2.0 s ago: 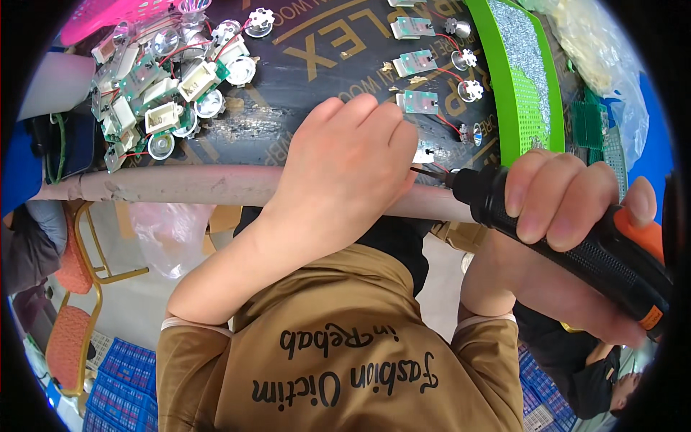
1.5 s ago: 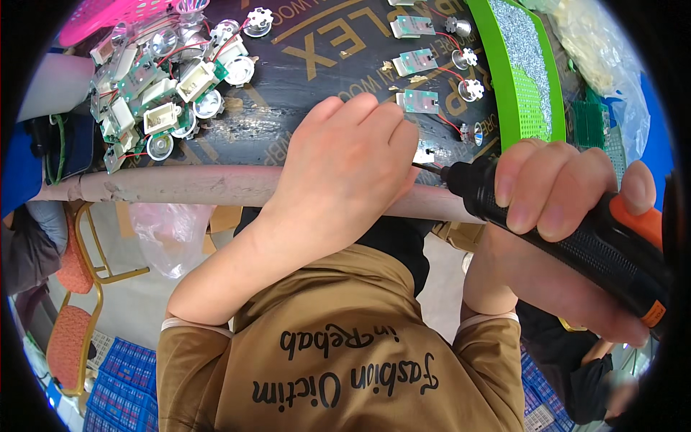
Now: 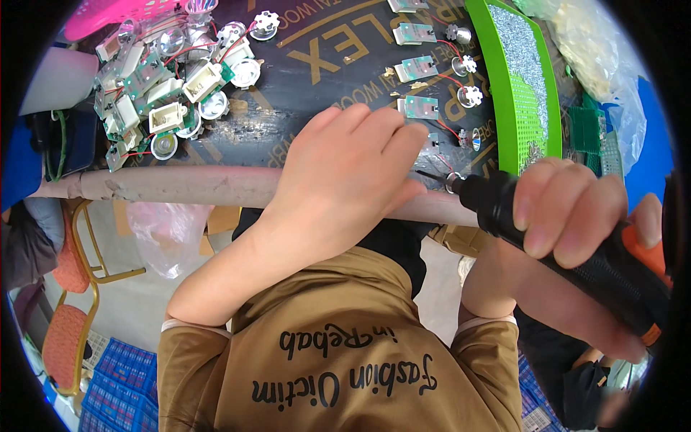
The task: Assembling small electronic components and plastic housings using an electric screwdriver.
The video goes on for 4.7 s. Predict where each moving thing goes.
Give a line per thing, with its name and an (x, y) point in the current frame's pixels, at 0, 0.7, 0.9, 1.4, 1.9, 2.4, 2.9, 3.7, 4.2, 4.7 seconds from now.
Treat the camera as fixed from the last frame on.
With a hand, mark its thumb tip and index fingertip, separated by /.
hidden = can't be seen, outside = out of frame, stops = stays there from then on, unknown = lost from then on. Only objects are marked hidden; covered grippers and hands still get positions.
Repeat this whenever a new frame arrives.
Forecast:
black and orange electric screwdriver: (578, 246) (575, 299) (576, 308) (575, 326) (589, 240) (565, 220) (563, 222) (591, 277) (587, 270) (589, 265)
green circuit board module with wired reflector: (429, 145) (426, 144) (426, 144) (426, 144) (424, 144) (426, 148) (429, 151) (420, 173) hidden hidden
left hand: (404, 190)/(415, 146) (424, 216)/(435, 198) (434, 222)/(446, 205) (448, 251)/(458, 221) (400, 160)/(410, 128) (400, 161)/(409, 137) (402, 161)/(400, 148) (399, 188)/(406, 161) (88, 85)/(85, 65) (359, 125)/(361, 90)
right hand: (585, 418)/(649, 233) (602, 416)/(639, 330) unknown

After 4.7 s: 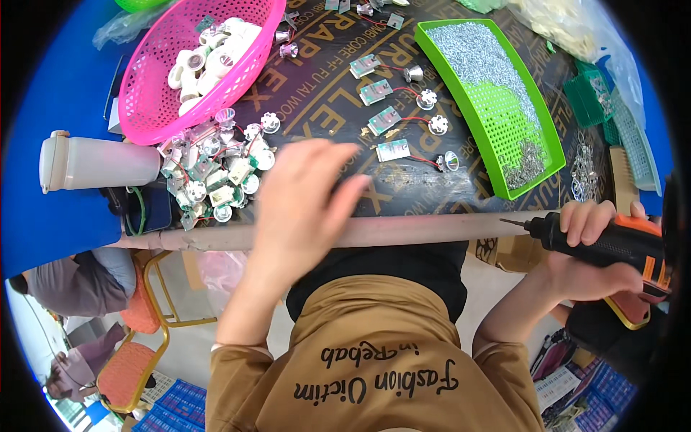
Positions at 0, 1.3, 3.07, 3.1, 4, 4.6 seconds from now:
black and orange electric screwdriver: (602, 242) (579, 101) (514, 158) (512, 157) (511, 152) (592, 103)
green circuit board module with wired reflector: (393, 150) (413, 187) hidden hidden (415, 187) (413, 187)
left hand: (348, 179)/(340, 154) (401, 200)/(391, 184) unknown
right hand: (634, 309)/(633, 195) (634, 149)/(564, 62) (632, 201)/(518, 63) (636, 230)/(511, 64) (618, 273)/(490, 89) (644, 144)/(576, 58)

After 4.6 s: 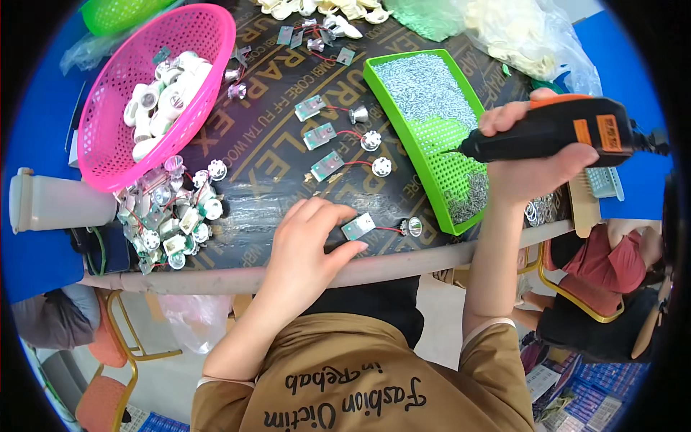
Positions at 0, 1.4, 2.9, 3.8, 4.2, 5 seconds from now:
black and orange electric screwdriver: (545, 132) (536, 124) (461, 254) (449, 260) (465, 254) (423, 258)
green circuit board module with wired reflector: (358, 226) (358, 224) (371, 220) stops
left hand: (360, 247)/(349, 216) (356, 250)/(352, 213) (359, 236)/(361, 209) (360, 236)/(359, 215) (363, 237)/(362, 207) (360, 237)/(360, 215)
right hand: (603, 167)/(532, 86) (596, 157)/(526, 84) (539, 401)/(481, 222) (540, 400)/(459, 207) (539, 400)/(503, 210) (510, 416)/(405, 214)

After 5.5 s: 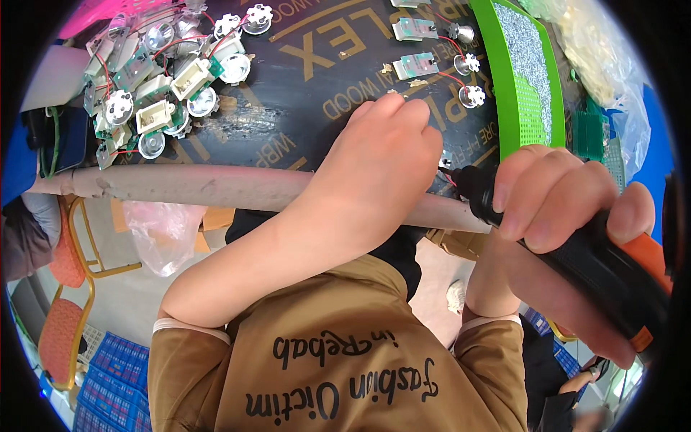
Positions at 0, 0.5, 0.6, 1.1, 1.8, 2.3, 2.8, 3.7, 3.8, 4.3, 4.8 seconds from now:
black and orange electric screwdriver: (572, 243) (600, 248) (607, 271) (591, 271) (598, 259) (615, 179) (602, 171) (607, 177) (606, 175) (605, 170) (605, 170)
green circuit board module with wired reflector: (417, 66) (417, 66) (417, 66) (417, 66) (414, 65) (416, 86) (418, 143) stops
left hand: (412, 171)/(429, 147) (415, 168)/(424, 146) (417, 175)/(424, 150) (127, 49)/(117, 25) (400, 76)/(386, 64) (395, 95)/(404, 73) (397, 158)/(405, 130) (404, 158)/(415, 133) (404, 162)/(420, 129) (396, 156)/(398, 126) (395, 154)/(403, 129)
right hand: (569, 413)/(635, 228) (603, 387)/(654, 199) (609, 372)/(657, 244) (597, 342)/(620, 251) (613, 330)/(630, 240) (636, 253)/(632, 147) (626, 246)/(622, 148) (635, 249)/(625, 143) (633, 243)/(618, 138) (562, 224)/(584, 232) (427, 163)/(435, 147)

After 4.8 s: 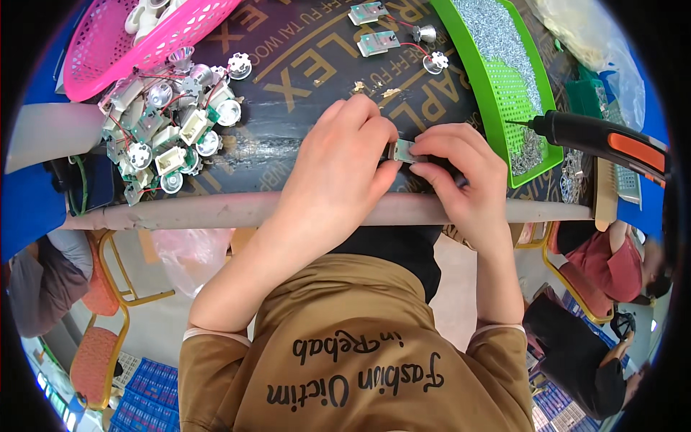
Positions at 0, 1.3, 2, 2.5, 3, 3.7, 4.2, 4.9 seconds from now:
black and orange electric screwdriver: (599, 138) (599, 138) (599, 138) (606, 134) (610, 118) (605, 115) (607, 125) (561, 166)
left hand: (386, 162)/(388, 138) (389, 169)/(389, 139) (398, 167)/(399, 146) (391, 168)/(389, 147) (387, 169)/(388, 146) (388, 169)/(388, 146) (393, 168)/(391, 146) (402, 167)/(401, 145)
right hand: (418, 165)/(421, 149) (417, 165)/(415, 146) (586, 192)/(618, 202) (622, 150)/(630, 105) (644, 145)/(617, 83) (643, 125)/(625, 94) (645, 135)/(626, 87) unknown

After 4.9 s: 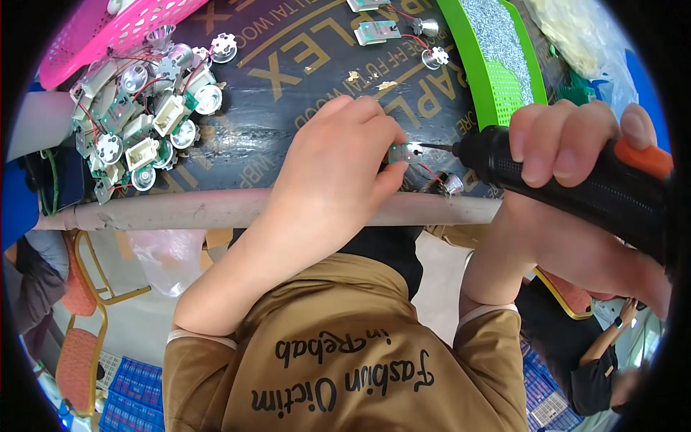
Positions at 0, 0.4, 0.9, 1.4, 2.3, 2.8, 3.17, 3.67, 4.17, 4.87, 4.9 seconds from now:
black and orange electric screwdriver: (570, 178) (565, 170) (561, 159) (583, 166) (601, 125) (615, 152) (587, 210) (571, 214) (567, 210) (569, 227) (570, 225)
left hand: (393, 164)/(394, 140) (395, 164)/(394, 140) (396, 165)/(392, 143) (398, 165)/(392, 146) (386, 165)/(391, 141) (385, 167)/(399, 124) (391, 164)/(401, 134) (389, 164)/(396, 135) (394, 164)/(399, 138) (396, 166)/(388, 148) (396, 165)/(387, 147)

